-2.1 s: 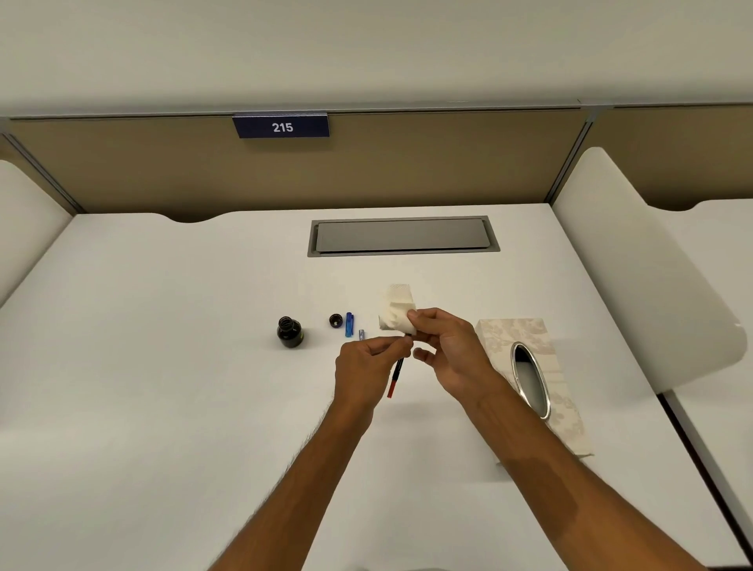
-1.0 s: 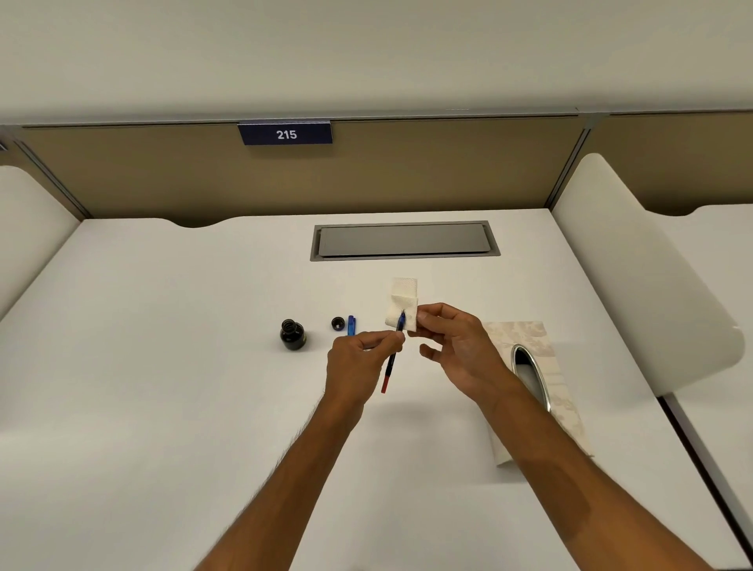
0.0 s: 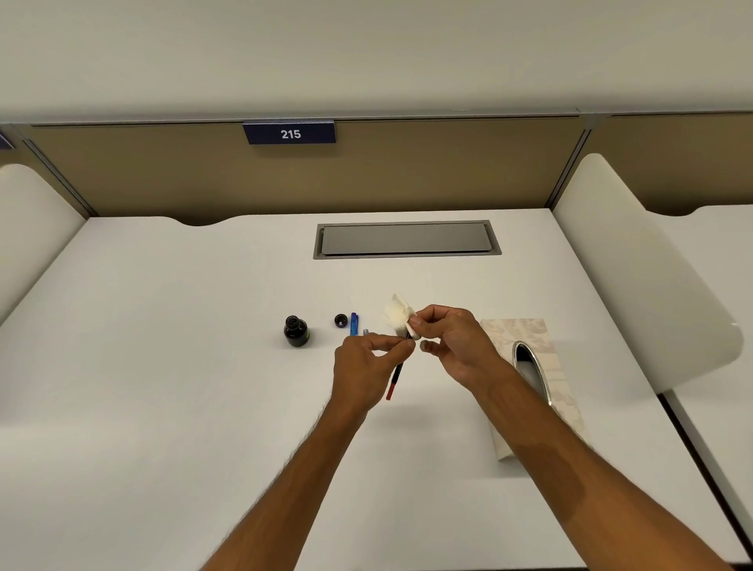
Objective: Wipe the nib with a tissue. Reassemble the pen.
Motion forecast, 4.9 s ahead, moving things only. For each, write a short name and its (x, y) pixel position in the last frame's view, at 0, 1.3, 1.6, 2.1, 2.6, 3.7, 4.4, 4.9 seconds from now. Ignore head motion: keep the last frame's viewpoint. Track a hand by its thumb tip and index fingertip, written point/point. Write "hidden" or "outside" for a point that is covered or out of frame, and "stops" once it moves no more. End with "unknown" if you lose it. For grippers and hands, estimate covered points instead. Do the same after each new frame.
white tissue: (399, 314) (401, 309) (400, 313) (368, 323) (344, 365) (315, 363) (313, 349) (311, 334)
blue pen nib section with red-tipped ink converter: (399, 365) (388, 358) (383, 346) (379, 344) (354, 342) (328, 328) (326, 315) (321, 296)
silver-grey pen barrel: (366, 332) (366, 332) hidden hidden hidden (364, 344) (365, 332) (343, 345)
left hand: (408, 339)/(407, 339) (395, 339)/(393, 342) (388, 331)/(388, 330) (376, 333)/(384, 331) (351, 327)/(361, 330) (328, 316)/(329, 320) (325, 304)/(326, 307) (317, 284)/(323, 290)
right hand: (408, 323)/(412, 325) (411, 309)/(413, 306) (413, 326)/(411, 310) (384, 346)/(388, 336) (350, 373)/(351, 361) (363, 347)/(376, 350) (366, 343)/(371, 344) (345, 360)/(347, 348)

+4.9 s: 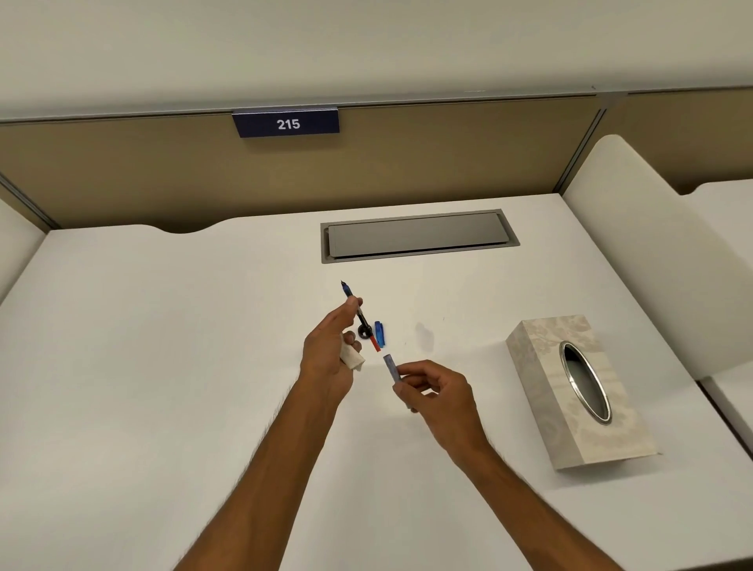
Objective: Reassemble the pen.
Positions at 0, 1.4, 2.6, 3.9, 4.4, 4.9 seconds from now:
white tissue: (352, 358) (367, 395) (385, 386) stops
blue pen nib section with red-tipped ink converter: (359, 313) (380, 333) (394, 324) stops
silver-grey pen barrel: (392, 369) (400, 360) (420, 354) (416, 349) (419, 349) (413, 350)
left hand: (354, 301)/(359, 306) (386, 336)/(387, 337) (400, 325)/(402, 328) stops
right hand: (396, 386)/(397, 372) (413, 368)/(412, 359) (438, 354)/(414, 373) (425, 354)/(423, 357) (435, 351)/(422, 363) (421, 358)/(420, 360)

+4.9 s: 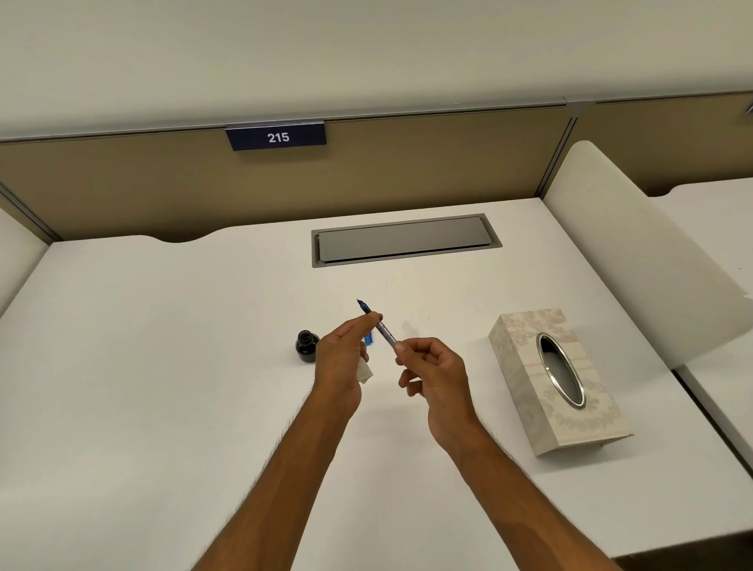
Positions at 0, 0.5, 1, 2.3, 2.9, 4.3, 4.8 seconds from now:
blue pen nib section with red-tipped ink converter: (369, 312) (369, 314) (366, 310) (367, 313) (371, 316) (388, 338) (388, 338)
left hand: (375, 312)/(380, 320) (375, 312)/(381, 323) (370, 310)/(377, 319) (372, 311)/(375, 320) (375, 320)/(378, 324) (362, 356)/(350, 331) (364, 354)/(353, 331)
right hand: (398, 345)/(398, 348) (407, 337)/(391, 356) (393, 347)/(396, 349) (389, 347)/(400, 344) (390, 353)/(395, 356) stops

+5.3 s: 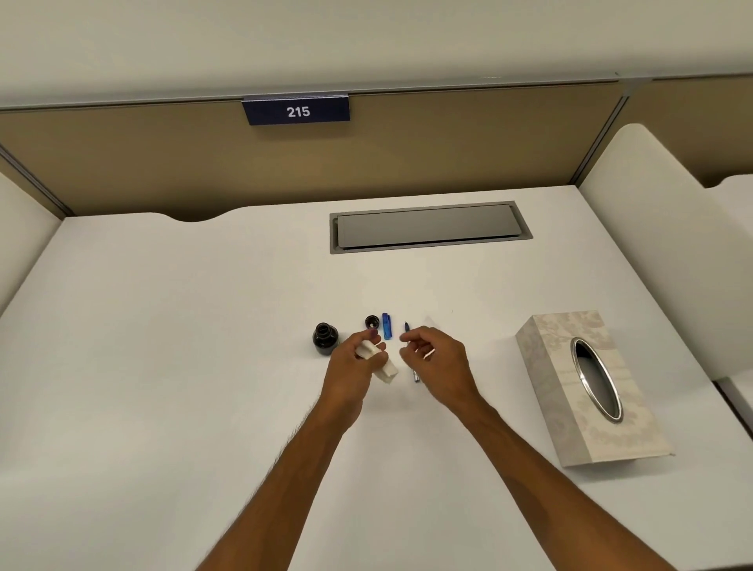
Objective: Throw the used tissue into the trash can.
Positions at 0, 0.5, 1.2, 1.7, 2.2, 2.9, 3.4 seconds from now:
white tissue: (378, 361) (374, 370) (349, 391) (339, 503) outside outside outside
left hand: (382, 359)/(379, 335) (369, 385)/(372, 339) (330, 411)/(302, 367) (313, 535)/(261, 497) outside outside outside
right hand: (404, 352)/(403, 342) (374, 382)/(370, 356) (346, 400)/(348, 383) (337, 512)/(335, 497) outside outside outside

